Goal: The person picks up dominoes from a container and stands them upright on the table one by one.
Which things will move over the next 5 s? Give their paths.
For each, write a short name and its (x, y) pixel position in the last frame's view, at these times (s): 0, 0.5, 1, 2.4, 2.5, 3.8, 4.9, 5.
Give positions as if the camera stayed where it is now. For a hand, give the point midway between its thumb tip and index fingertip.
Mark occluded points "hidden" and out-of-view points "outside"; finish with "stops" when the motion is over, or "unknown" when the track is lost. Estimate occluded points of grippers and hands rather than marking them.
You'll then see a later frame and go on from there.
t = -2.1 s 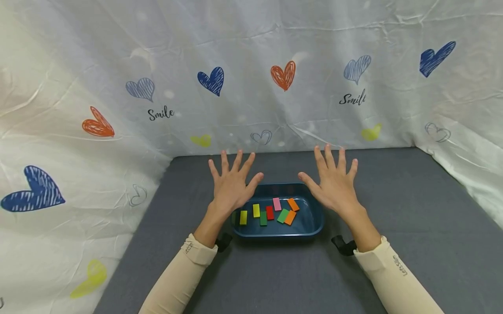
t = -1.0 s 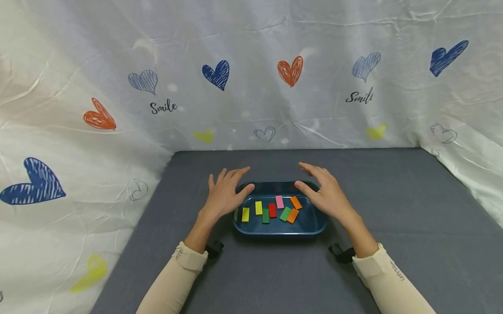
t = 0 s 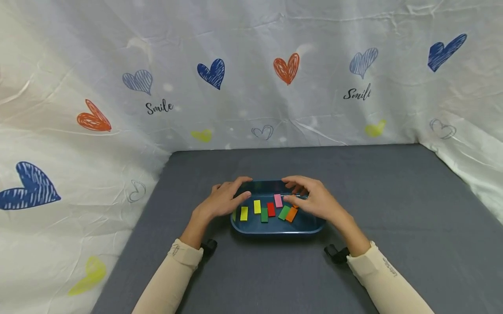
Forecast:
green domino: (284, 213) (284, 213) (283, 211) (280, 216) (279, 217) hidden (273, 230) (272, 229)
right hand: (281, 191) (272, 202) (273, 206) (272, 215) (271, 216) (267, 221) stops

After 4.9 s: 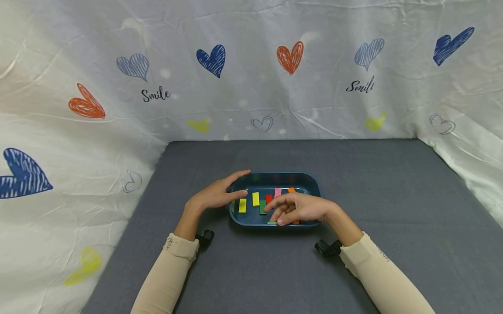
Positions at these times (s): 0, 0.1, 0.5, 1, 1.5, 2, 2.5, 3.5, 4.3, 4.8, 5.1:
green domino: (273, 223) (272, 223) (274, 223) (279, 218) (304, 182) (327, 176) (331, 182) (328, 187) stops
right hand: (270, 217) (270, 218) (271, 219) (277, 222) (300, 187) (324, 179) (327, 185) (325, 182) (285, 189) (279, 193) (275, 193)

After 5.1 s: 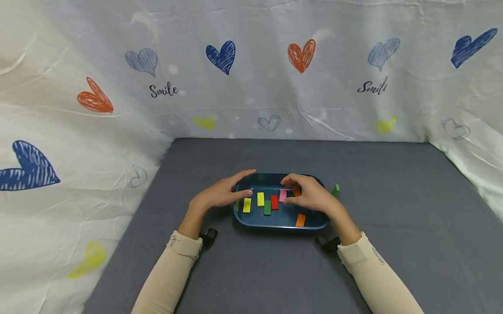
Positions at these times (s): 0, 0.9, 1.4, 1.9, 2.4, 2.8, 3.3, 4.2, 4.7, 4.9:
orange domino: (297, 193) (295, 201) (288, 207) (288, 208) (282, 216) (280, 222) (279, 225) stops
right hand: (281, 194) (288, 198) (280, 202) (284, 206) (278, 213) (273, 218) (274, 220) (275, 221) (278, 221) (279, 220)

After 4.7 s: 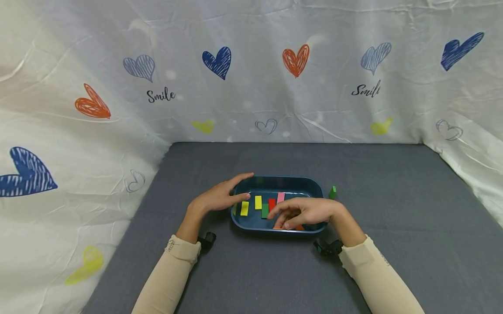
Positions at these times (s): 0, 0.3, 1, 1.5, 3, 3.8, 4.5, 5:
orange domino: (278, 229) (280, 228) (283, 223) (300, 193) (345, 189) (342, 193) stops
right hand: (275, 223) (277, 222) (279, 218) (299, 193) (341, 190) (339, 194) (338, 186) (314, 178)

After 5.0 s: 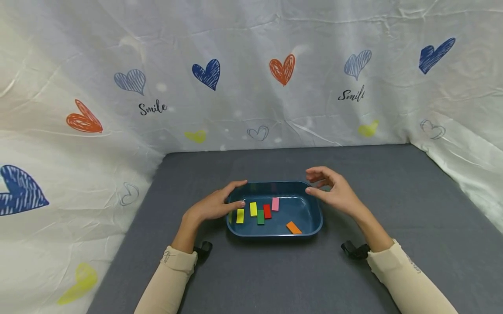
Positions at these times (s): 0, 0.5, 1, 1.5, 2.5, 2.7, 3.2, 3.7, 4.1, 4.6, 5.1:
pink domino: (275, 204) (275, 204) (275, 204) (275, 203) (275, 218) (275, 219) (274, 223) (275, 231) stops
right hand: (305, 181) (280, 190) (274, 196) (272, 198) (273, 206) (272, 207) (268, 219) (266, 223) (264, 227) (266, 225) (270, 226)

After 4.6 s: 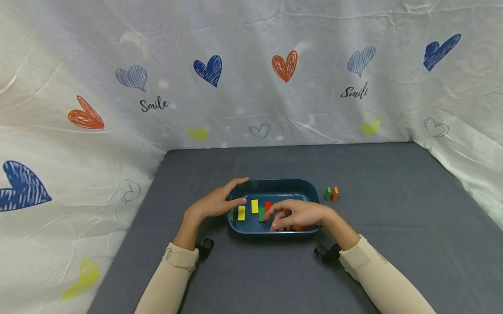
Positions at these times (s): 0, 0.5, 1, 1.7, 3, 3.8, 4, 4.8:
pink domino: (275, 230) (275, 229) (275, 228) (292, 209) (344, 191) stops
right hand: (267, 223) (272, 224) (273, 227) (290, 212) (340, 194) (340, 194) (340, 193) (317, 185)

